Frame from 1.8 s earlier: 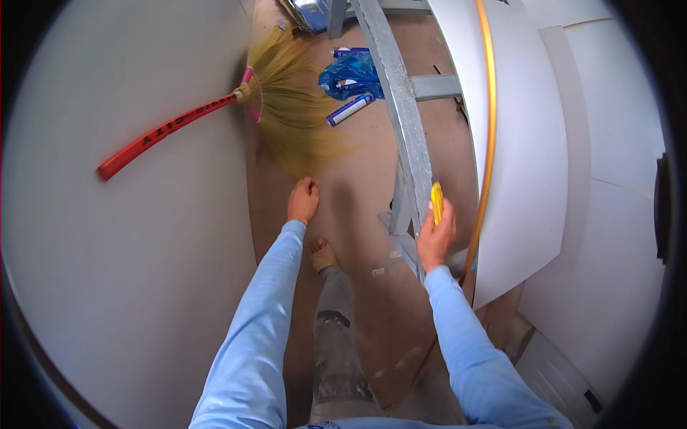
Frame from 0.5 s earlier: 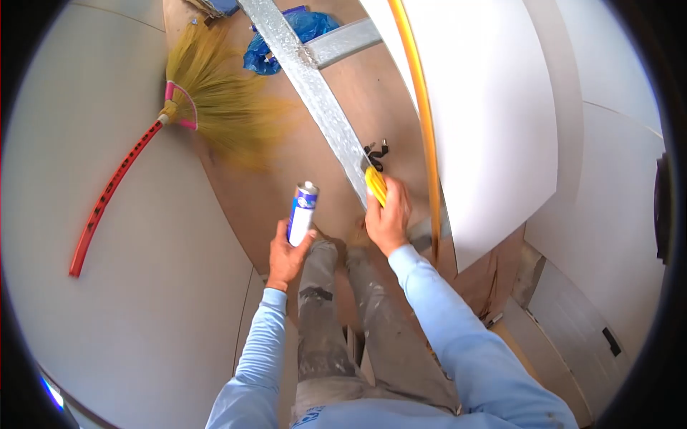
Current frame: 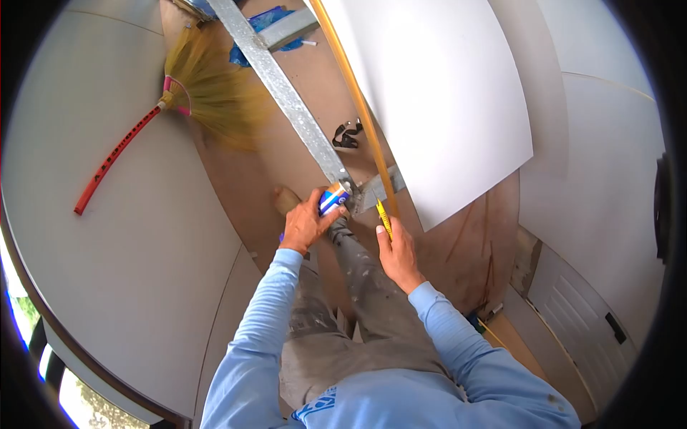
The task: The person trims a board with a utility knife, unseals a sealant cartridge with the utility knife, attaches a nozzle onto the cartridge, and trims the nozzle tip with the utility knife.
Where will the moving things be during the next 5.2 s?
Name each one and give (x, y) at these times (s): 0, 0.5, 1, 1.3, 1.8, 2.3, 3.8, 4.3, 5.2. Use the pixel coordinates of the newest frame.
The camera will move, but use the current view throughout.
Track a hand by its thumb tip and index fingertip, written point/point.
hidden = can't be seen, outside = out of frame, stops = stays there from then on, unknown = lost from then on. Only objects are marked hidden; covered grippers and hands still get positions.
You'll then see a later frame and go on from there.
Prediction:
yellow utility knife: (384, 218) (381, 206) (373, 202) (373, 202) (371, 202) (371, 202) (374, 208) (371, 202) (371, 209)
right hand: (380, 226)/(385, 222) (381, 216)/(389, 217) (375, 215)/(383, 213) (373, 215)/(381, 213) (374, 215)/(381, 213) (373, 215)/(381, 214) (374, 221)/(383, 221) (373, 214)/(382, 214) (370, 220)/(379, 223)

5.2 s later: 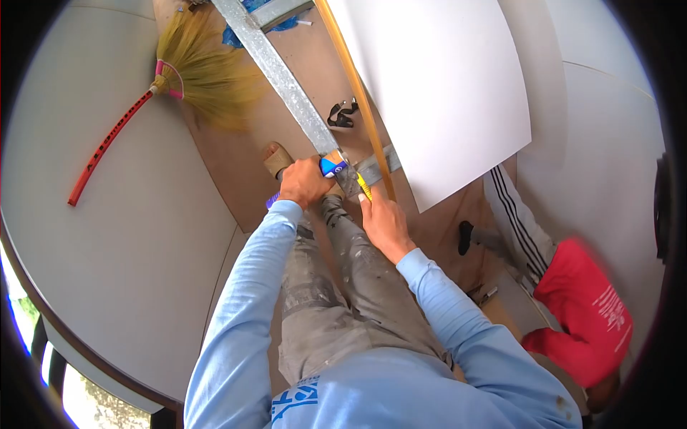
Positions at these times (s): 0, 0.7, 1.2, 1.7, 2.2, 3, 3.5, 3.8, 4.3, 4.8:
yellow utility knife: (364, 187) (394, 242) (405, 306) (425, 349) (456, 376) (422, 379) (420, 380) (436, 386) (442, 380) (454, 363)
blue and white sealant cartridge: (309, 179) (324, 224) (329, 306) (389, 369) (433, 393) (443, 331) (460, 356) (463, 365) (452, 352) (491, 336)
left hand: (329, 181)/(319, 170) (351, 228)/(333, 212) (367, 315)/(352, 297) (412, 371)/(408, 353) (441, 388)/(449, 377) (432, 336)/(438, 329) (452, 357)/(458, 351) (459, 364)/(463, 360) (447, 355)/(450, 349) (486, 336)/(490, 333)
right hand: (362, 198)/(372, 201) (403, 268)/(402, 267) (422, 333)/(401, 329) (440, 393)/(408, 390) (456, 398)/(442, 396) (424, 388)/(422, 385) (419, 387)/(417, 385) (436, 394)/(433, 391) (441, 388)/(441, 386) (457, 369)/(455, 364)

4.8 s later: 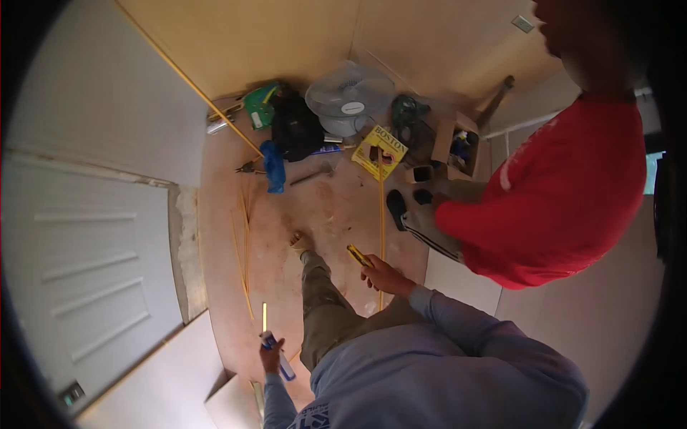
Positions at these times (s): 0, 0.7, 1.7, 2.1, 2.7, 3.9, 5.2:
yellow utility knife: (361, 257) (363, 189) (385, 160) stops
blue and white sealant cartridge: (278, 356) (283, 222) (379, 175) (385, 170) (386, 172) (390, 182) (435, 121)
left hand: (283, 341)/(275, 342) (284, 192)/(290, 203) (388, 173)/(383, 172) (393, 170)/(387, 169) (394, 173)/(388, 171) (397, 183)/(392, 180) (436, 137)/(448, 120)
right hand: (362, 269)/(360, 264) (367, 191)/(363, 195) (392, 163)/(392, 165) (423, 171)/(422, 172) (425, 175)/(426, 175) (426, 183)/(425, 183) (470, 125)/(474, 123)

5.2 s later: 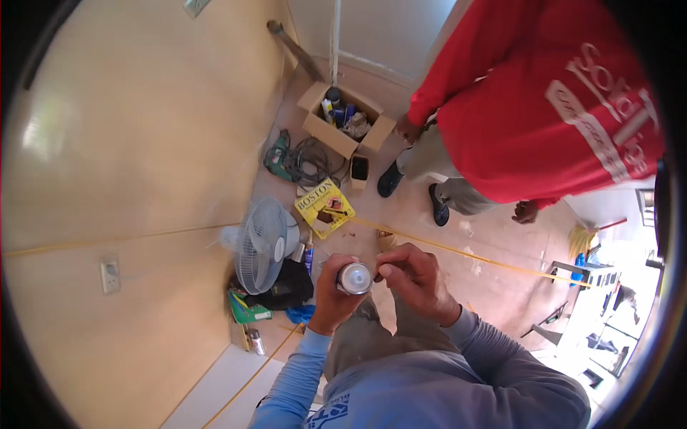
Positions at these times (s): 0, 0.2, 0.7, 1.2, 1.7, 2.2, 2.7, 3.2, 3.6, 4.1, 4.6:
blue and white sealant cartridge: (352, 280) (360, 297) (383, 315) (407, 336) (417, 357) (422, 368) (425, 371) (426, 361) (426, 359) (427, 362) (432, 354)
small dark nail: (378, 279) (392, 305) hidden hidden hidden (464, 387) (467, 390) (484, 380) (477, 379) (480, 376) (482, 373)
left hand: (371, 282)/(354, 262) (377, 299)/(363, 278) (400, 326)/(394, 295) (422, 346)/(422, 320) (425, 372)/(429, 345) (421, 382)/(438, 354) (423, 379)/(444, 357) (429, 373)/(442, 347) (430, 368)/(441, 346) (429, 375)/(442, 349) (435, 368)/(447, 339)
right hand: (383, 274)/(379, 260) (400, 305)/(401, 294) (436, 351)/(446, 345) (471, 386)/(476, 376) (490, 403)/(486, 390) (474, 392)/(467, 385) (476, 397)/(468, 388) (496, 382)/(488, 376) (488, 386)/(481, 376) (477, 387)/(473, 376) (491, 376)/(491, 366)

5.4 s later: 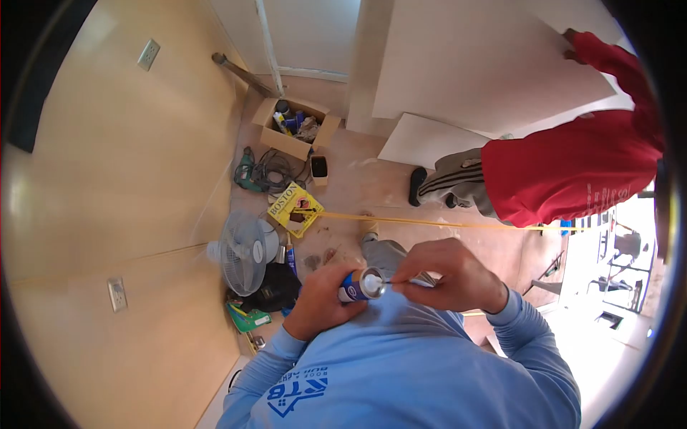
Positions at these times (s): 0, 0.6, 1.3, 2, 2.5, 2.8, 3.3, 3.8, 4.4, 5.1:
blue and white sealant cartridge: (357, 286) (289, 295) (305, 325) (298, 256) (434, 258) (512, 270) (539, 289) (551, 266) (571, 301) (573, 325)
left hand: (364, 301)/(362, 269) (301, 297)/(285, 289) (317, 322)/(303, 320) (312, 259)/(301, 244) (444, 268)/(442, 253) (514, 280)/(517, 266) (537, 302)/(538, 293) (553, 276)/(553, 269) (570, 312)/(569, 306) (571, 335)/(570, 330)
right hand: (405, 285)/(401, 281) (348, 181)/(350, 180) (321, 151)/(322, 145) (443, 280)/(443, 282) (448, 321)/(443, 326) (475, 324)/(468, 326) (476, 342)/(469, 342) (442, 354)/(435, 352) (465, 351)/(462, 348) (489, 357)/(489, 355)

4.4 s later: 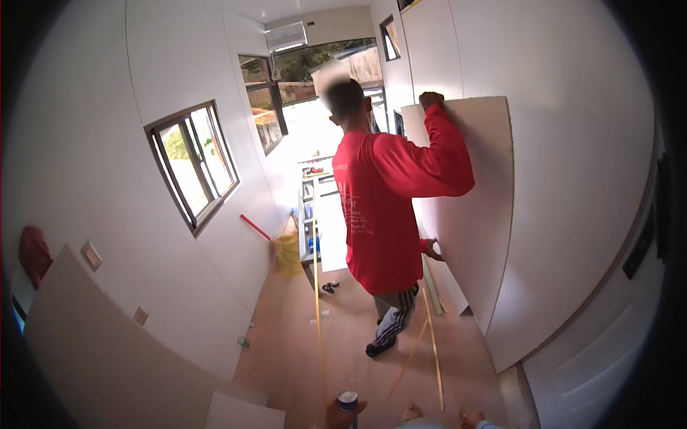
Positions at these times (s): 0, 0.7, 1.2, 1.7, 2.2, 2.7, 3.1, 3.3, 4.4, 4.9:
blue and white sealant cartridge: (348, 408) (399, 344) (377, 303) (347, 275) (368, 244) (383, 220) (393, 208) (394, 201) (406, 210) (407, 215)
green caulking gun: hidden hidden hidden hidden hidden hidden hidden (388, 187) (380, 227) (385, 211)
left hand: (366, 401)/(359, 403) (416, 339)/(408, 342) (390, 301)/(385, 299) (356, 271)/(354, 269) (372, 237)/(369, 239) (388, 215)/(386, 219) (398, 205)/(395, 209) (399, 199)/(396, 202) (404, 210)/(405, 214) (405, 215)/(405, 219)
right hand: (463, 413)/(459, 417) (472, 376)/(468, 379) (454, 349)/(450, 355) (443, 334)/(439, 341) (450, 311)/(449, 320) (440, 227)/(440, 233) (441, 216)/(442, 221) (437, 212)/(438, 216) (383, 244)/(385, 248) (391, 233)/(393, 236)

